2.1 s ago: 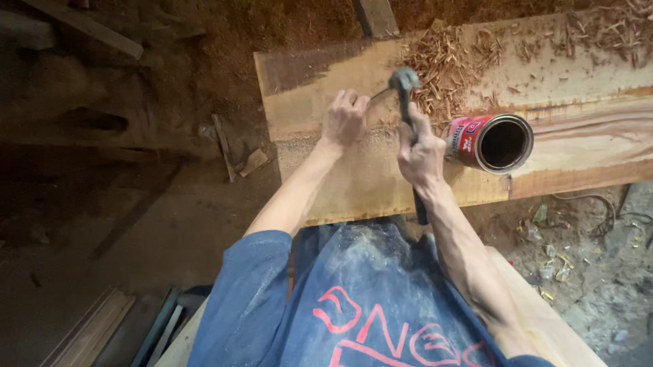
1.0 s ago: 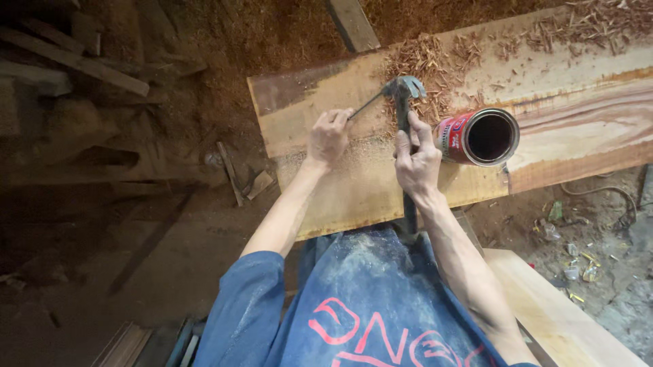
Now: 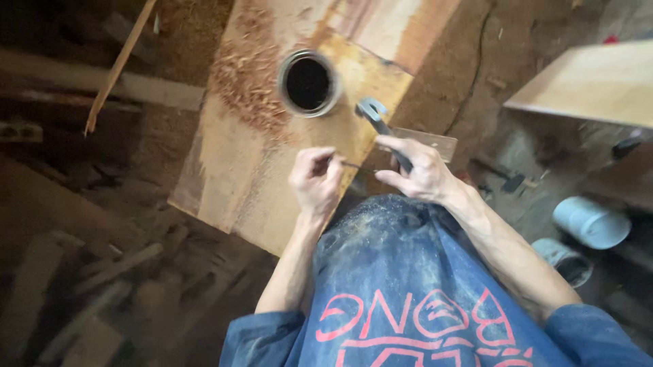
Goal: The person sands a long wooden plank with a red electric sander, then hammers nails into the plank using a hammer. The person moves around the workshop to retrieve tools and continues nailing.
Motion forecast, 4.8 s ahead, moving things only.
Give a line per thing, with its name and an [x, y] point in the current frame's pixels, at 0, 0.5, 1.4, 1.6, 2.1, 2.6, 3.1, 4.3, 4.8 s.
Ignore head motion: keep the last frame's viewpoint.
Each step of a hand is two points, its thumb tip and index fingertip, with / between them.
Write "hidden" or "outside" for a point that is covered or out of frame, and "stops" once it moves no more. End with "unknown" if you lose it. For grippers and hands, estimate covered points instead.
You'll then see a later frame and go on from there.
claw hammer: [389, 138] [494, 97] [515, 107] [519, 102] [518, 87] [508, 85] [574, 96] [555, 107] [516, 88]
long metal nail: [349, 165] [462, 106] [440, 53] [441, 54] [444, 59] stops
left hand: [335, 158]/[330, 152] [470, 109]/[467, 103] [431, 59]/[435, 63] [431, 60]/[436, 63] [432, 62]/[440, 62] [433, 60]/[441, 62] [433, 61]/[438, 62] [427, 67]/[431, 66] [431, 64]/[439, 65]
right hand: [383, 175]/[384, 141] [479, 127]/[485, 111] [524, 104]/[519, 90] [527, 95]/[523, 80] [524, 78]/[519, 66] [515, 78]/[509, 67] [597, 55]/[576, 66] [563, 59]/[557, 58] [523, 82]/[522, 75]

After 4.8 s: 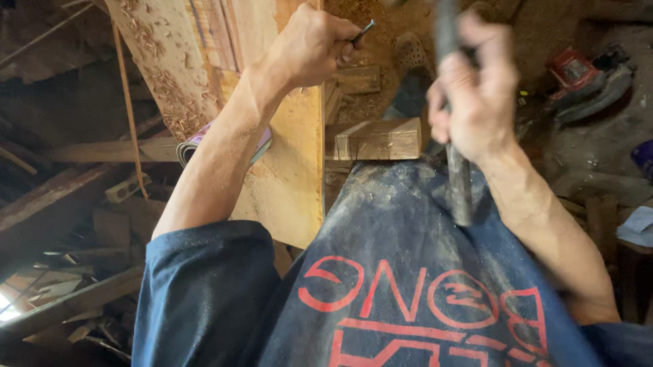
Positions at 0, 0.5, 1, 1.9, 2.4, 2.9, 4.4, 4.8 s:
claw hammer: [450, 66] [449, 82] [495, 69] [525, 80] [515, 80] [478, 89] [521, 44] [476, 79]
right hand: [455, 57]/[461, 35] [473, 56]/[480, 31] [497, 56]/[508, 27] [509, 47]/[507, 19] [520, 69]/[521, 48] [486, 73]/[489, 43] [512, 36]/outside [467, 63]/[464, 35]

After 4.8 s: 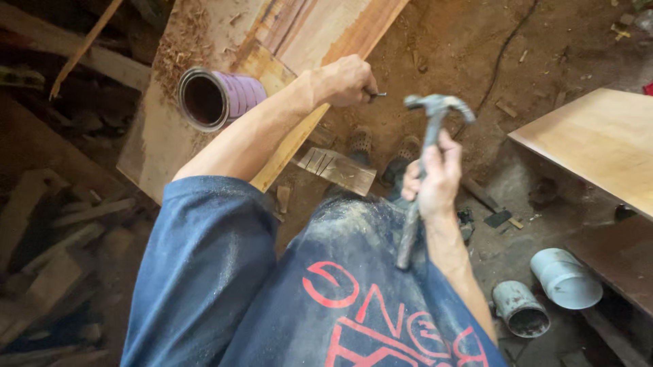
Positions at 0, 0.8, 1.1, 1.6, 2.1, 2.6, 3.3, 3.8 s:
claw hammer: [428, 158] [355, 112] [359, 113] [473, 111] outside outside [602, 26] outside
long metal nail: [375, 95] [253, 144] [314, 119] [437, 70] [595, 7] outside outside hidden
open red and pink tin can: [219, 99] [219, 99] [226, 101] [396, 79] [635, 54] outside [588, 11] outside
left hand: [364, 94]/[372, 94] [255, 134]/[262, 132] [216, 107]/[211, 103] [375, 92]/[365, 56] [606, 14]/[598, 10] outside outside [576, 13]/[563, 14]
right hand: [431, 144]/[433, 130] [344, 116]/[344, 92] [344, 118]/[355, 101] [454, 95]/[463, 99] outside outside [596, 22]/[608, 25] outside

